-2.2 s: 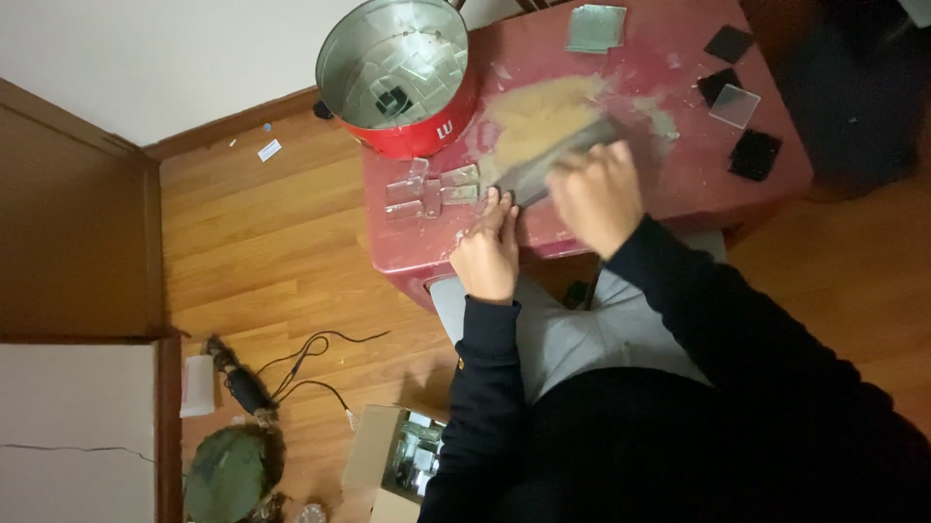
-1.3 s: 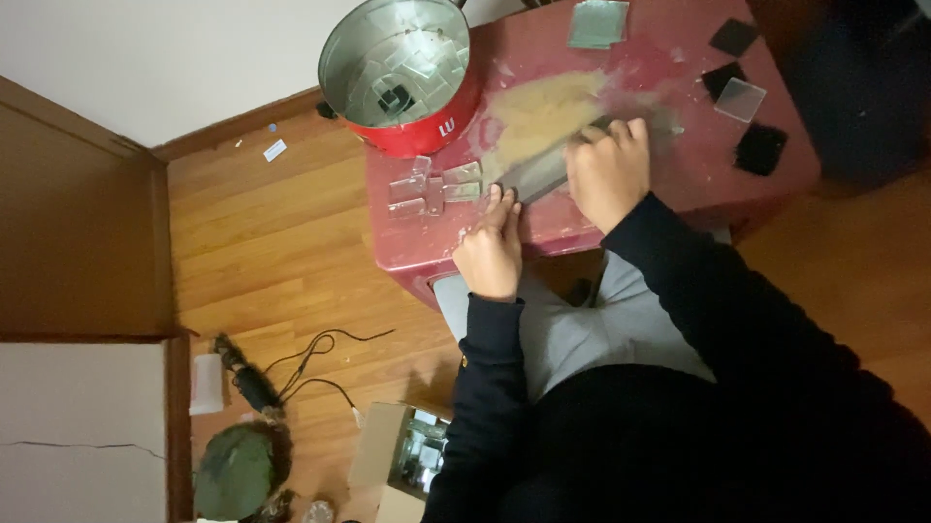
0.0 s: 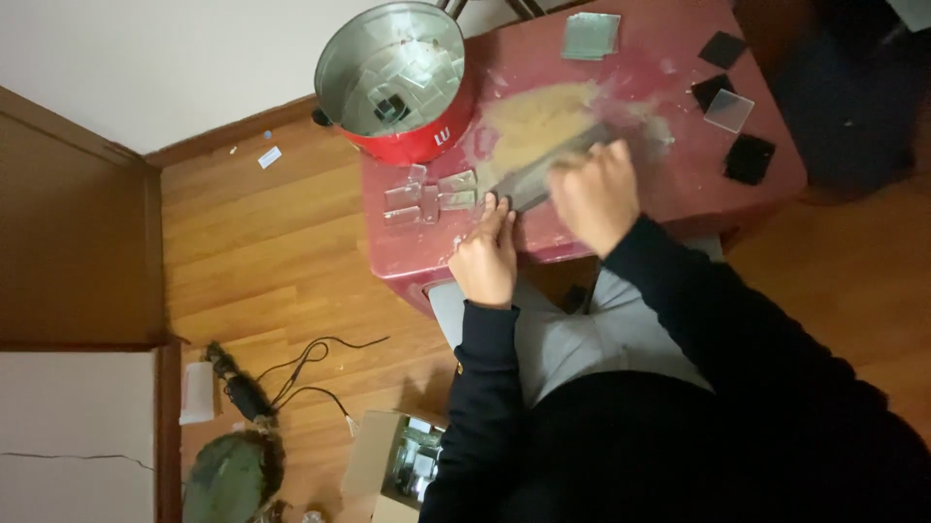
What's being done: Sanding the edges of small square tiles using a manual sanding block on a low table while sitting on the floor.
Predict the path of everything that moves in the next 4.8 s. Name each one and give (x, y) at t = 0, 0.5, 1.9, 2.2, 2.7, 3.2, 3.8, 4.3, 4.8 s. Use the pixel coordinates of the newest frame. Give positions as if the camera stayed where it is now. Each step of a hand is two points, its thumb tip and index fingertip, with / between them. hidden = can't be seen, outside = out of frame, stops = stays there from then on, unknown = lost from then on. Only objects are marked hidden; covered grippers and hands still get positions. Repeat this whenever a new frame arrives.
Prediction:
right hand: (553, 179)/(557, 181) (537, 192)/(542, 194) (543, 191)/(549, 196) (547, 186)/(562, 191) (546, 194)/(555, 197) (543, 199)/(549, 199) (539, 193)/(549, 197) (539, 195)/(547, 199) (561, 169)/(573, 175)

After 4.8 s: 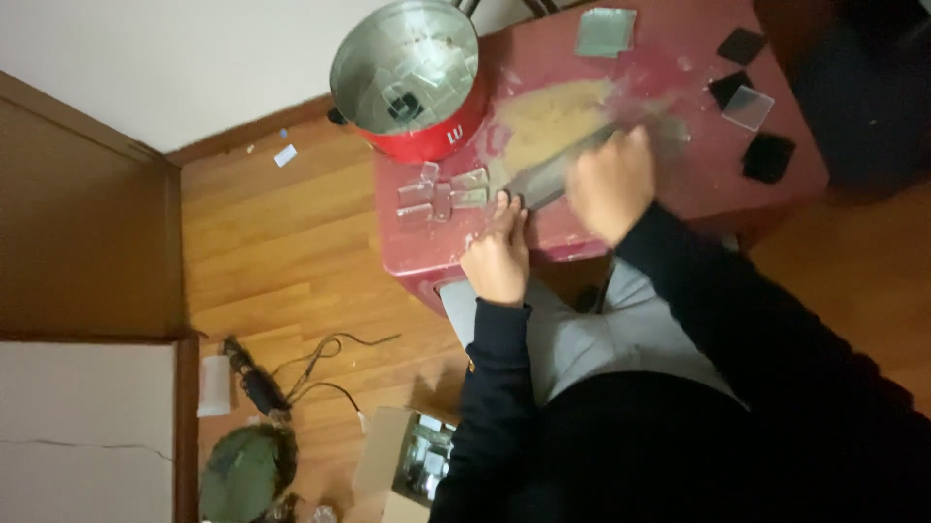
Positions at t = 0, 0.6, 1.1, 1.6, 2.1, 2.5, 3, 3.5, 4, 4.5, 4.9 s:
small clear square glass tile: hidden hidden hidden hidden hidden hidden hidden (658, 193) (633, 244) (608, 272) (615, 267)
left hand: (523, 214)/(517, 201) (526, 211)/(522, 199) (526, 214)/(521, 202) (527, 214)/(523, 201) (526, 210)/(521, 197) (528, 213)/(525, 201) (531, 214)/(526, 201) (552, 211)/(537, 190) (623, 255)/(614, 225) (581, 226)/(578, 207) (579, 233)/(582, 217)
right hand: (573, 168)/(585, 174) (551, 193)/(565, 195) (581, 169)/(592, 168) (592, 157)/(607, 162) (566, 181)/(586, 186) (581, 166)/(593, 168) (608, 148)/(617, 147) (688, 177)/(656, 177) (631, 245)/(626, 230) (619, 269)/(601, 261) (627, 263)/(607, 259)

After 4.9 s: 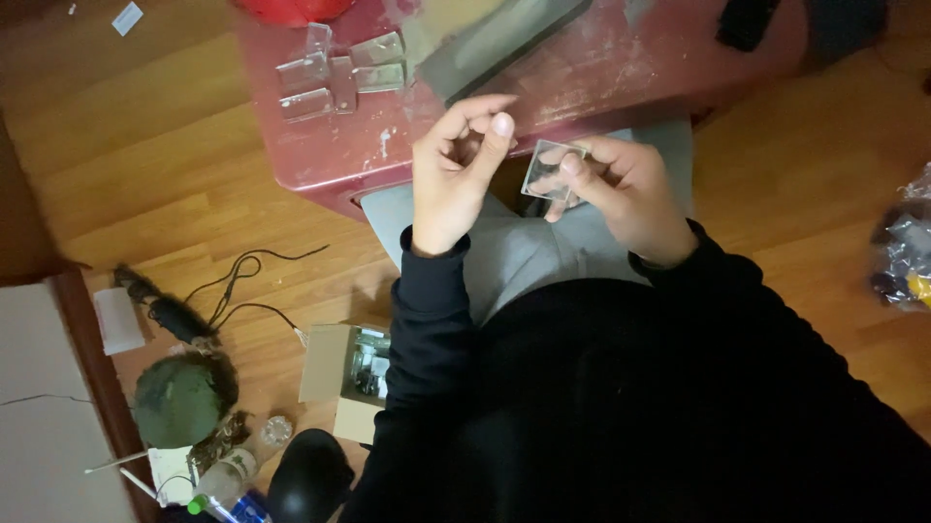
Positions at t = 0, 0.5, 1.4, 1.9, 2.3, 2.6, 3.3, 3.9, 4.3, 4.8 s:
small clear square glass tile: (553, 170) (561, 165) (565, 168) (570, 179) (557, 158) (560, 144) (586, 146) (587, 151) (596, 157) (661, 71)
left hand: (507, 128)/(511, 103) (545, 152)/(545, 125) (554, 167)/(559, 148) (562, 170)/(565, 158) (538, 141)/(543, 132) (534, 137)/(534, 125) (554, 153)/(557, 129) (557, 155)/(560, 132) (564, 167)/(571, 138) (476, 122)/(468, 104)
right hand: (567, 166)/(545, 159) (578, 151)/(565, 152) (565, 136)/(557, 173) (575, 161)/(571, 152) (579, 169)/(571, 150) (576, 175)/(580, 163) (593, 183)/(601, 162) (611, 174)/(607, 167) (568, 196)/(619, 123) (651, 107)/(680, 9)

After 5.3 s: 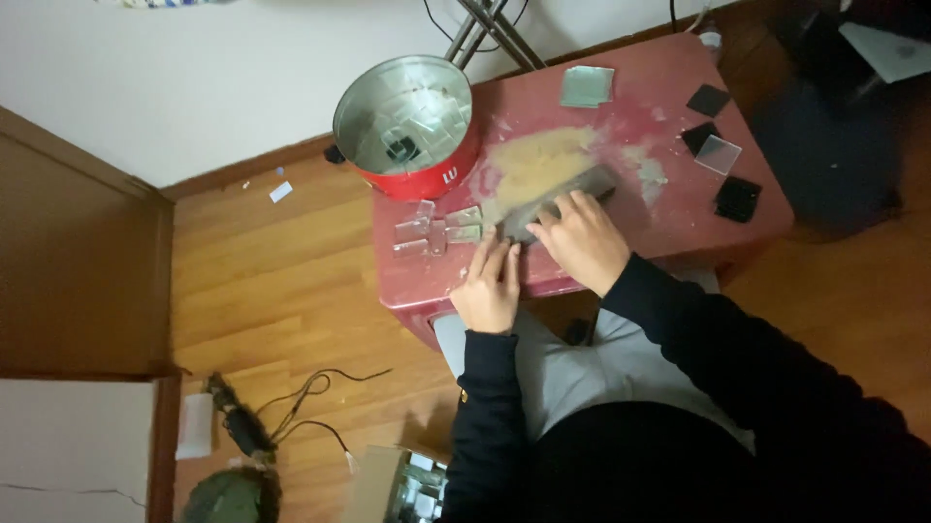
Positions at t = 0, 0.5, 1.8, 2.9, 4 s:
right hand: (531, 230)/(539, 212) (546, 194)/(556, 190) (531, 227)/(539, 231) (530, 230)/(533, 233) (535, 220)/(543, 225)

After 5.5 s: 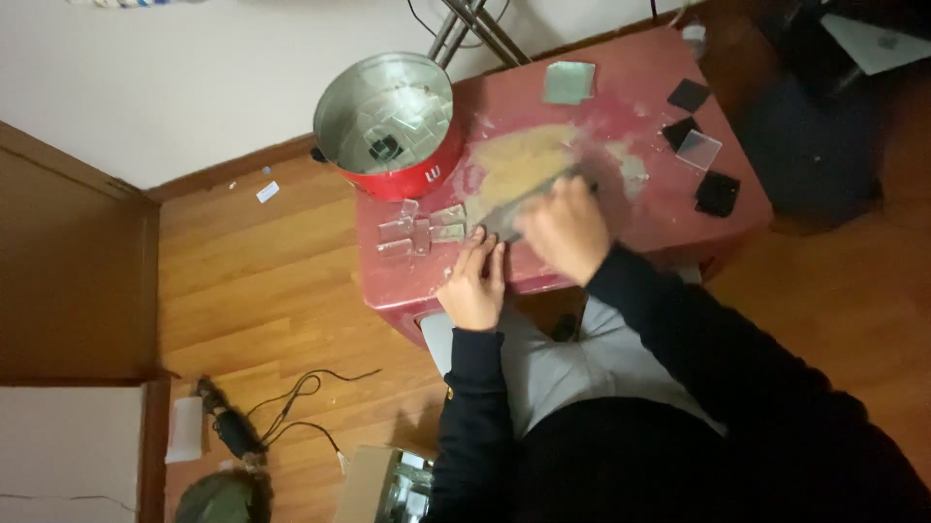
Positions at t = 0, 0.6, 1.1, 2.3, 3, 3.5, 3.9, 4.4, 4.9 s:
right hand: (514, 222)/(532, 219) (502, 240)/(507, 237) (506, 232)/(512, 231) (512, 230)/(525, 230) (517, 225)/(533, 225) (533, 211)/(534, 198) (508, 241)/(509, 230) (519, 225)/(525, 211) (537, 205)/(552, 210)

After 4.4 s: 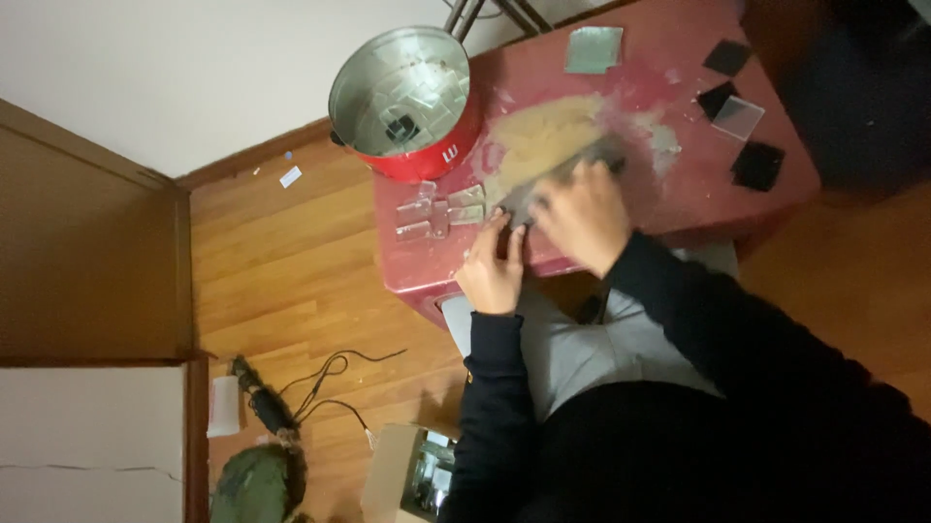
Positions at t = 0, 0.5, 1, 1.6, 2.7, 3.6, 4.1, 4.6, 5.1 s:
small clear square glass tile: hidden hidden hidden hidden hidden (576, 236) (574, 263) (579, 262) (584, 248)
left hand: (522, 225)/(511, 217) (522, 225)/(510, 219) (522, 229)/(511, 219) (523, 228)/(512, 220) (520, 231)/(508, 222) (568, 248)/(550, 222) (558, 241)/(550, 223) (565, 249)/(550, 218) (548, 244)/(541, 226)
right hand: (535, 207)/(542, 192) (555, 186)/(570, 191) (557, 179)/(564, 180) (554, 181)/(573, 188) (563, 180)/(573, 176) (580, 208)/(570, 223) (566, 240)/(562, 255) (575, 237)/(568, 253) (592, 222)/(578, 239)

